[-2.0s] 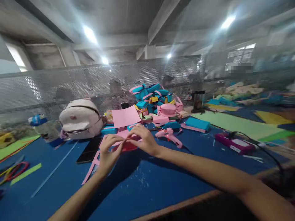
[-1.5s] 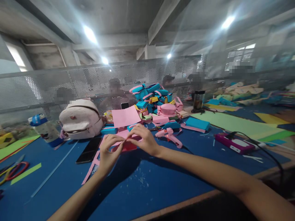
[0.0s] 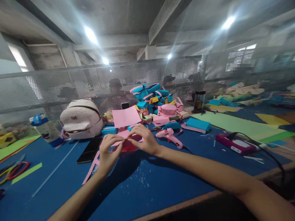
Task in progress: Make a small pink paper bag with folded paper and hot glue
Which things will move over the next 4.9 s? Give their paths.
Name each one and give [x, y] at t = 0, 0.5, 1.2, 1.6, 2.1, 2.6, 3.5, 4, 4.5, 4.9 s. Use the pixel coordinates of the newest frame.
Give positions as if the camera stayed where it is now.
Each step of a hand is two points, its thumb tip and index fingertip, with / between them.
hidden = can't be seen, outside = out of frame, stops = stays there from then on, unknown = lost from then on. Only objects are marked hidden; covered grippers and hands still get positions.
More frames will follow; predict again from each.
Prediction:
left hand: [124, 141]/[125, 141] [125, 141]/[127, 142] [125, 141]/[125, 141] [124, 141]/[125, 141] [125, 141]/[127, 142] [125, 141]/[126, 142] [123, 140]/[124, 141] [124, 140]/[125, 141] [113, 133]/[113, 132] [120, 138]/[121, 136]
right hand: [128, 139]/[128, 139] [128, 139]/[128, 139] [128, 137]/[129, 137] [127, 139]/[128, 138] [127, 139]/[128, 139] [127, 137]/[128, 138] [128, 133]/[129, 135] [127, 135]/[129, 136] [135, 123]/[134, 125] [127, 143]/[127, 145]

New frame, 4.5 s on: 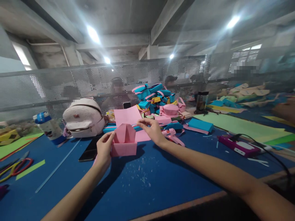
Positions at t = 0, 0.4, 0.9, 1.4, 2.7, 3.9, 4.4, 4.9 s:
small folded pink paper bag: [124, 142] [130, 147] [129, 150] [128, 150] [102, 127] [139, 156] [141, 156] [139, 155]
left hand: [114, 132]/[115, 131] [122, 137]/[123, 136] [121, 136]/[121, 134] [121, 136]/[122, 133] [94, 126]/[92, 123] [134, 141]/[132, 138] [138, 150]/[137, 150] [131, 141]/[130, 140]
right hand: [137, 122]/[136, 124] [128, 142]/[128, 144] [128, 145]/[127, 148] [128, 147]/[129, 147] [93, 160]/[103, 162] [142, 145]/[141, 140] [142, 151]/[145, 150] [140, 153]/[142, 150]

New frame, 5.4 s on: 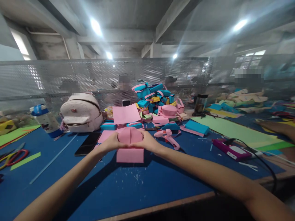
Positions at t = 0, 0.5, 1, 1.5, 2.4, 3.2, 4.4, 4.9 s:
small folded pink paper bag: [130, 145] [127, 150] [129, 140] [131, 136] [132, 145] [129, 144] [136, 152] [136, 151]
left hand: [127, 139]/[125, 138] [122, 143]/[122, 141] [121, 129]/[124, 130] [133, 150]/[121, 125] [129, 142]/[125, 127] [126, 138]/[126, 137] [130, 153]/[132, 155] [132, 153]/[130, 151]
right hand: [129, 147]/[129, 134] [131, 150]/[132, 147] [133, 140]/[132, 140] [135, 137]/[132, 138] [135, 138]/[133, 134] [139, 132]/[136, 131] [144, 152]/[141, 151] [145, 148]/[141, 150]

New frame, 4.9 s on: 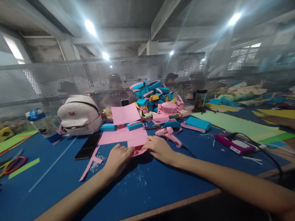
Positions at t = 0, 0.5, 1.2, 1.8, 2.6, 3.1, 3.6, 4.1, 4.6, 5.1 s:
small folded pink paper bag: [137, 151] [134, 140] [135, 144] stops
left hand: [133, 154]/[131, 152] [128, 144]/[125, 132] [131, 149]/[130, 138] [129, 149]/[131, 144] [130, 148]/[131, 146] [133, 148]/[134, 148] [129, 148]/[131, 145] [130, 148]/[136, 147] [130, 147]/[133, 143] [129, 147]/[131, 145]
right hand: [146, 148]/[142, 150] [143, 139]/[143, 133] [142, 146]/[140, 143] [143, 147]/[140, 142] [142, 147]/[141, 145] [138, 149]/[138, 148] [142, 144]/[142, 140] [143, 145]/[141, 143] [142, 147]/[136, 138] [141, 147]/[137, 144]

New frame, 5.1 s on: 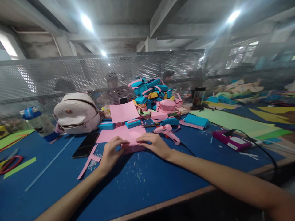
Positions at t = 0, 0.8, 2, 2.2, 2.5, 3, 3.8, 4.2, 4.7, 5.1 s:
left hand: [127, 145]/[130, 143] [127, 145]/[131, 143] [129, 146]/[131, 147] [131, 146]/[132, 148] [129, 146]/[131, 149] [127, 147]/[127, 149] [132, 148]/[133, 151] [128, 146]/[131, 149] [125, 143]/[127, 142] [124, 144]/[124, 134]
right hand: [139, 144]/[135, 142] [137, 146]/[137, 143] [136, 146]/[137, 145] [135, 147]/[136, 146] [137, 147]/[138, 145] [140, 146]/[140, 145] [135, 148]/[136, 148] [137, 146]/[138, 146] [140, 142]/[139, 142] [140, 144]/[136, 135]

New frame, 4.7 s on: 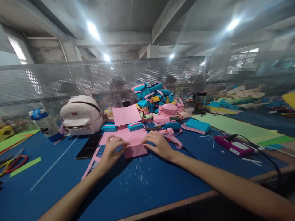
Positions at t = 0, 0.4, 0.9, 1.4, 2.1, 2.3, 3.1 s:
small folded pink paper bag: [135, 147] [136, 145] [137, 145] [134, 138] [139, 128] stops
pink paper sheet: [127, 115] [127, 115] [127, 115] [127, 115] [124, 112] [111, 99] [140, 188]
left hand: [128, 145]/[130, 144] [128, 146]/[128, 136] [127, 144]/[129, 136] [108, 129]/[107, 125] [117, 107]/[115, 105] [112, 101]/[110, 95] [107, 167]/[104, 147]
right hand: [143, 145]/[143, 144] [143, 146]/[139, 137] [142, 154]/[138, 141] [140, 144]/[136, 143] [142, 157]/[139, 155] [144, 155]/[139, 148] [147, 157]/[147, 157]

